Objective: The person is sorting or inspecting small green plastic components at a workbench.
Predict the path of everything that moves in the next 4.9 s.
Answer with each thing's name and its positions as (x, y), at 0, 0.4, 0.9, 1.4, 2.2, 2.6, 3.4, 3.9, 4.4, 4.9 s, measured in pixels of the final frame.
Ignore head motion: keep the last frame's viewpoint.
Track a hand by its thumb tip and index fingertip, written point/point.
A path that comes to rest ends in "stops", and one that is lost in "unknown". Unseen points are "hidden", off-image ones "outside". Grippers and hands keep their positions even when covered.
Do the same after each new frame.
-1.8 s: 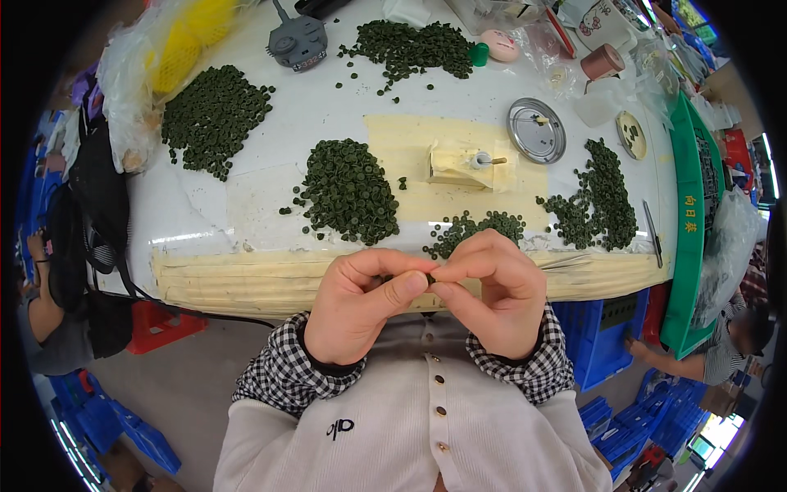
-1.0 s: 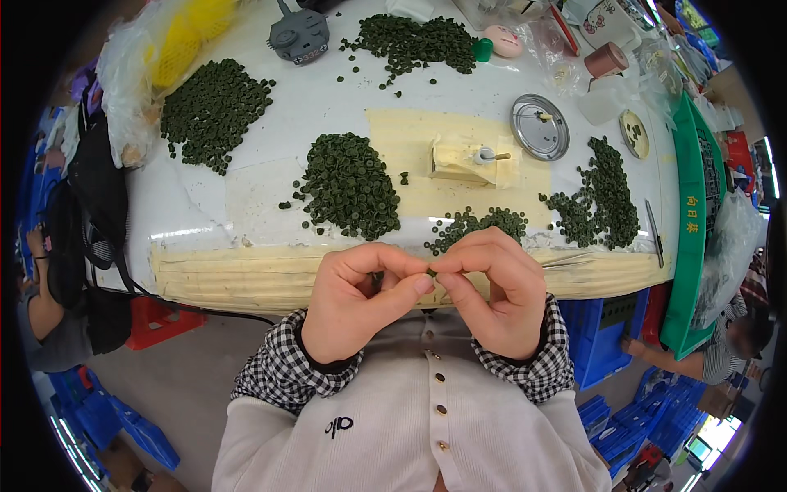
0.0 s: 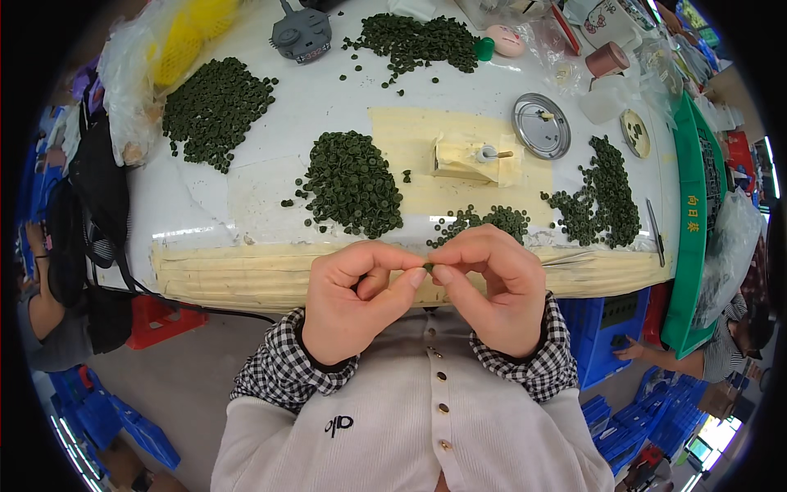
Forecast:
small green plastic wheel: hidden hidden hidden hidden hidden hidden (407, 252) (425, 261) (430, 264) (432, 274)
left hand: (411, 276)/(415, 262) (324, 217)/(320, 210) (338, 233)/(365, 210) (363, 240)/(396, 225) (370, 239)/(408, 257) (391, 239)/(423, 228) (391, 249)/(413, 237) (411, 270)/(421, 250) (422, 276)/(420, 257) (419, 282)/(424, 266)
right hand: (446, 270)/(445, 251) (473, 256)/(480, 246) (471, 256)/(473, 245) (477, 260)/(467, 241) (464, 264)/(457, 249) (465, 259)/(459, 245) (456, 263)/(455, 248) (448, 266)/(444, 250) (446, 268)/(446, 254) (446, 282)/(446, 266)

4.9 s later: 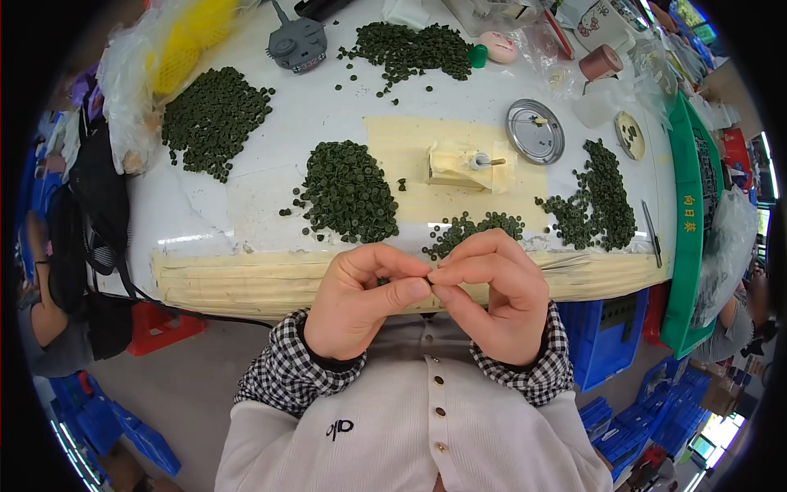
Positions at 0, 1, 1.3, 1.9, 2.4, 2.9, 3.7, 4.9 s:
small green plastic wheel: (428, 280) (428, 280) (418, 263) hidden hidden hidden hidden hidden
small green plastic wheel: hidden hidden hidden hidden hidden hidden (407, 252) (425, 262)
left hand: (415, 289)/(420, 273) (416, 284)/(425, 273) (402, 266)/(415, 258) (328, 241)/(346, 210) (315, 230)/(353, 215) (361, 238)/(395, 227) (389, 254)/(413, 237) (414, 271)/(417, 252)
right hand: (441, 288)/(441, 272) (442, 284)/(442, 270) (451, 270)/(453, 252) (453, 253)/(457, 247) (450, 257)/(453, 248) (470, 254)/(472, 245) (455, 264)/(450, 246) (442, 265)/(444, 251)

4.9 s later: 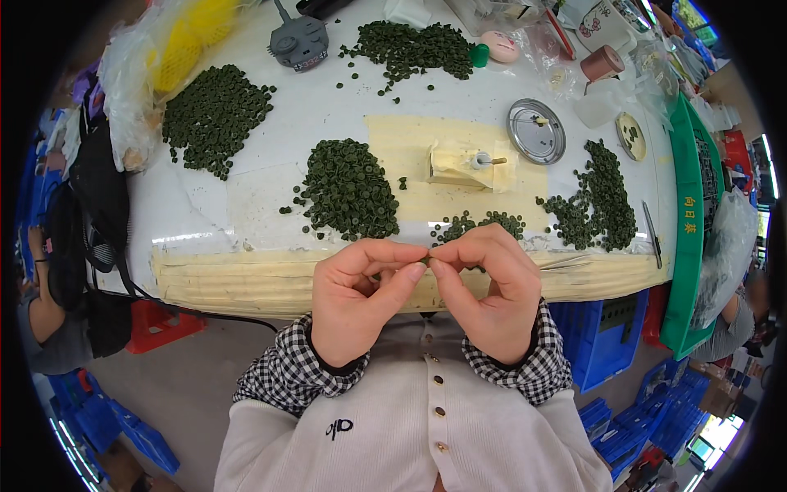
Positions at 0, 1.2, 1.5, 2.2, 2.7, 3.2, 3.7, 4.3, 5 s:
small green plastic wheel: (425, 261) (431, 258) (421, 256) (436, 286) (434, 281) (435, 278) (426, 278) hidden hidden
left hand: (414, 271)/(417, 251) (413, 273)/(419, 255) (410, 270)/(415, 251) (425, 287)/(437, 280) (422, 283)/(432, 275) (420, 286)/(430, 274) (410, 279)/(419, 268) (326, 242)/(343, 213) (378, 238)/(420, 243)
right hand: (442, 264)/(444, 250) (442, 263)/(443, 252) (441, 275)/(437, 258) (445, 289)/(448, 273) (443, 285)/(447, 274) (442, 284)/(448, 274) (441, 283)/(446, 271) (448, 259)/(457, 251) (466, 259)/(467, 249)

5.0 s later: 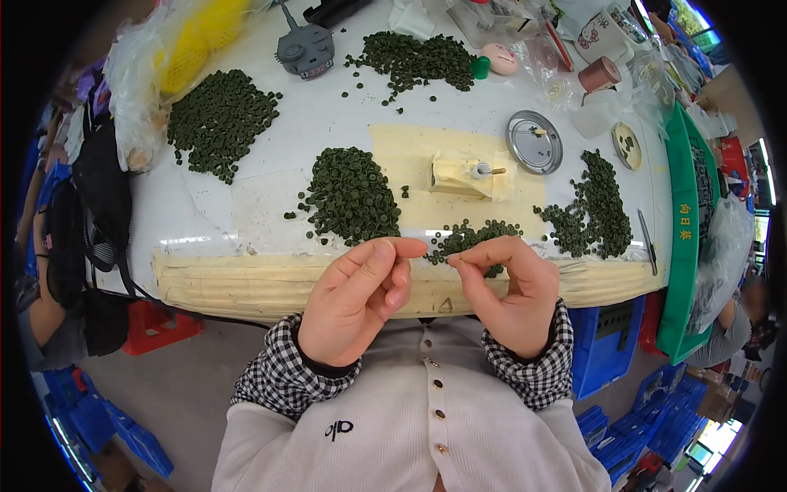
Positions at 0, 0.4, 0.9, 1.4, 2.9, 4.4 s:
small green plastic wheel: hidden (410, 258) (418, 267) (429, 274) (436, 284) hidden
small green plastic ring: (448, 260) (452, 271) (446, 272) (433, 273) hidden hidden
left hand: (381, 244)/(421, 249) (395, 255)/(422, 243) (402, 268)/(420, 254) (415, 282)/(421, 268) (420, 293)/(434, 278) (291, 154)/(296, 136)
right hand: (465, 266)/(467, 256) (454, 279)/(453, 259) (451, 280)/(454, 268) (443, 278)/(446, 266) (449, 288)/(453, 278) (494, 265)/(501, 259)

